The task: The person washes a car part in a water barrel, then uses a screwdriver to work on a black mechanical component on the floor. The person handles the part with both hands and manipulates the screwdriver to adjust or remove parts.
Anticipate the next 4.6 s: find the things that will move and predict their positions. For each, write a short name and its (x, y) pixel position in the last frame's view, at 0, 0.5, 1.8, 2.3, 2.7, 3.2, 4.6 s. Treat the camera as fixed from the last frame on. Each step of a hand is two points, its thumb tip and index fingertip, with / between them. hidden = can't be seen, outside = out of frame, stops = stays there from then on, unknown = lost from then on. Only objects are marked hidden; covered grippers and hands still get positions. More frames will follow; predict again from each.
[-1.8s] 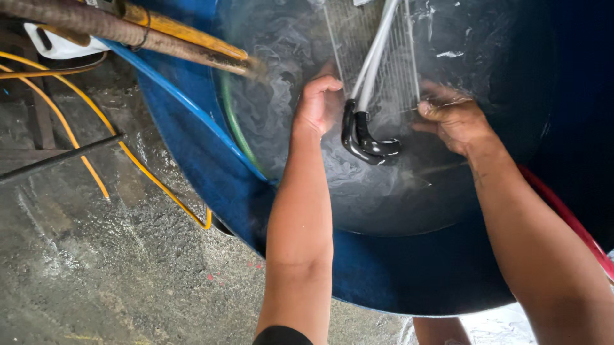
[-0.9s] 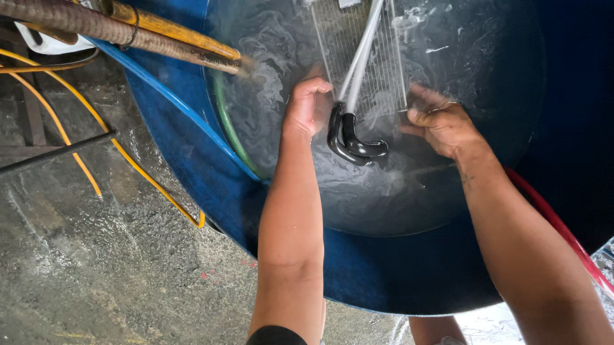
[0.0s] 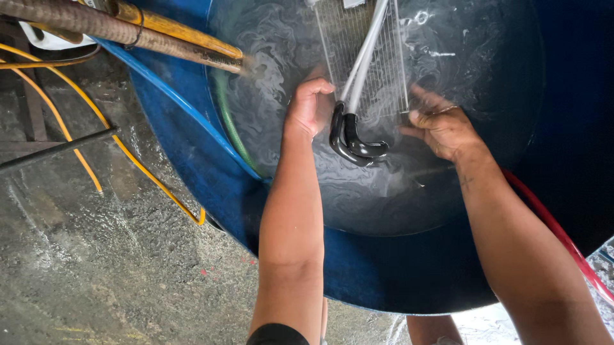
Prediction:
silver finned evaporator core with pipes: (365, 63) (364, 62) (359, 49) (359, 49) hidden hidden hidden
left hand: (328, 87)/(345, 58) (327, 88)/(344, 59) (365, 232)/(355, 223) outside outside outside outside
right hand: (408, 110)/(412, 89) (407, 112)/(409, 89) (356, 313)/(343, 265) outside outside outside outside

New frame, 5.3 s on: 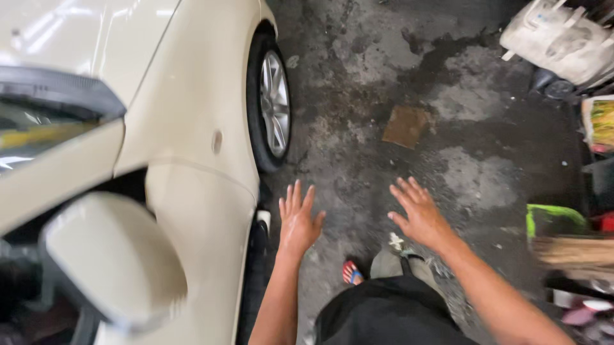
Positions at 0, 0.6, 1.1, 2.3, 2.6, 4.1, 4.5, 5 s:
left hand: (323, 215)/(311, 188) (296, 16)/outside outside outside outside outside outside outside
right hand: (392, 217)/(393, 188) (333, 2)/outside outside outside outside outside outside outside

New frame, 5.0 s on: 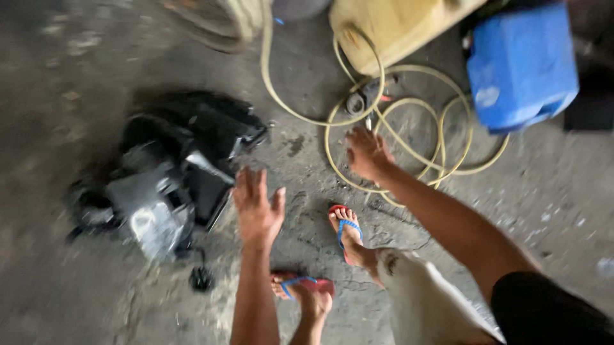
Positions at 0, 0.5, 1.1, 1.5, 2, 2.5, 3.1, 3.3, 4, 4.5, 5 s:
air blow gun with orange tip and hose: (373, 93) (377, 90) (304, 137) (224, 188) (203, 229) (198, 237) (210, 266) (203, 276) (179, 269) (184, 261) (177, 268)
black blower housing with fan: (149, 196) (149, 196) (149, 196) (149, 196) (145, 213) (143, 227) (141, 257) stops
small black wired module: (201, 279) (201, 279) (201, 279) (201, 279) (201, 279) (201, 279) (201, 279) (210, 275) (178, 262) (170, 260) (171, 272)
left hand: (282, 191)/(261, 169) (302, 169)/(298, 155) (228, 170)/(216, 158) (206, 181)/(192, 172) (186, 218)/(173, 208) (180, 203)/(174, 198) (179, 253)/(177, 252) (209, 274)/(208, 271) (149, 252)/(158, 249) (133, 255)/(135, 237) (137, 258)/(143, 238)
right hand: (351, 153)/(348, 137) (360, 121)/(368, 112) (352, 146)/(350, 133) (255, 193)/(244, 178) (212, 230)/(224, 228) (211, 241)/(217, 235) (218, 263)/(216, 255) (209, 269)/(200, 260) (192, 266)/(182, 260) (191, 264)/(184, 254) (183, 272)/(182, 261)

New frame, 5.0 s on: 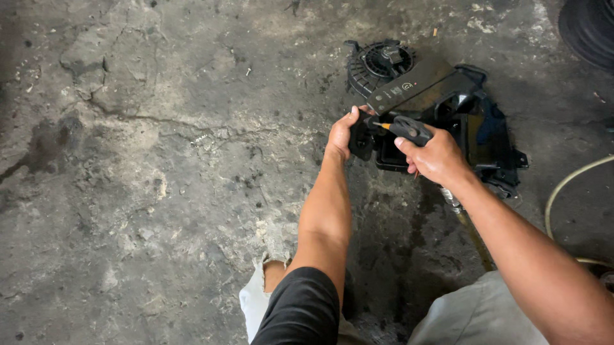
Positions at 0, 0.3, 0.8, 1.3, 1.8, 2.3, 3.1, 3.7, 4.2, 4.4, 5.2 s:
air blow gun with orange tip and hose: (410, 130) (413, 129) (418, 135) (414, 142) (408, 147) (411, 152) (408, 148) (406, 153) (416, 141) (415, 141) (407, 140)
left hand: (355, 106)/(369, 107) (355, 107)/(369, 110) (354, 110)/(368, 113) (352, 110)/(368, 113) (353, 109)/(367, 112) (350, 110)/(365, 111) (347, 110)/(362, 113) stops
right hand: (399, 140)/(402, 137) (403, 140)/(406, 139) (409, 147)/(408, 141) (405, 153)/(407, 151) (402, 159)/(403, 158) (404, 165)/(405, 163) (403, 158)/(405, 152) (399, 165)/(400, 162) (409, 153)/(413, 149) (404, 152)/(408, 148) (399, 151)/(401, 146)

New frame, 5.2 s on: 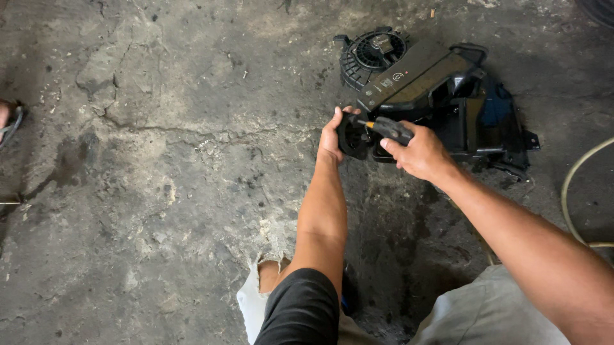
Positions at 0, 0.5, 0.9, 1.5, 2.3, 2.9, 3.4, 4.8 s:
air blow gun with orange tip and hose: (392, 130) (394, 134) (409, 138) (406, 130) (450, 124) (408, 141) hidden (404, 72)
black blower housing with fan: (408, 73) (408, 73) (408, 73) (408, 73) (414, 65) (400, 118) (327, 76) (367, 60)
small black wired module: (354, 135) (355, 135) (349, 138) (333, 151) (250, 93) stops
left hand: (336, 108)/(352, 109) (333, 105)/(355, 105) (330, 109)/(345, 112) (349, 126)/(337, 114) (368, 103)/(355, 70) (323, 119)/(320, 113) (297, 65)/(294, 64) (305, 63)/(302, 61)
right hand: (384, 143)/(388, 138) (388, 145)/(391, 140) (402, 149)/(408, 145) (397, 140)/(405, 134) (438, 139)/(445, 135) (408, 161)/(435, 175) (386, 29)/(401, 40) (395, 95)/(396, 93)

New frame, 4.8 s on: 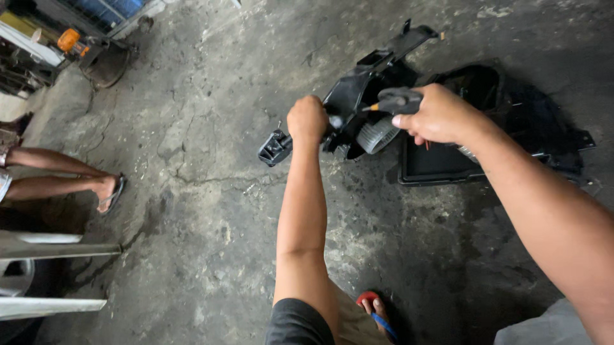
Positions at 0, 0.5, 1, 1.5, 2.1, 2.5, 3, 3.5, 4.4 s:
air blow gun with orange tip and hose: (399, 102) (432, 77) (462, 64) (438, 71) (407, 90) (446, 69) (465, 63) (481, 59) (425, 89)
black blower housing with fan: (361, 100) (379, 92) (386, 105) (394, 109) (383, 117) (375, 114) (371, 113) stops
left hand: (322, 108)/(320, 107) (358, 116)/(354, 73) (355, 123)/(349, 81) (358, 127)/(359, 88) (363, 130)/(359, 88) (353, 121)/(350, 85) (346, 124)/(344, 88) (348, 121)/(345, 86) (366, 109)/(351, 77)
right hand: (394, 122)/(398, 120) (427, 97)/(434, 100) (447, 78)/(461, 92) (426, 82)/(444, 94) (396, 106)/(411, 114) (430, 84)/(449, 90) (450, 78)/(466, 89) (465, 75)/(484, 88) (413, 106)/(422, 108)

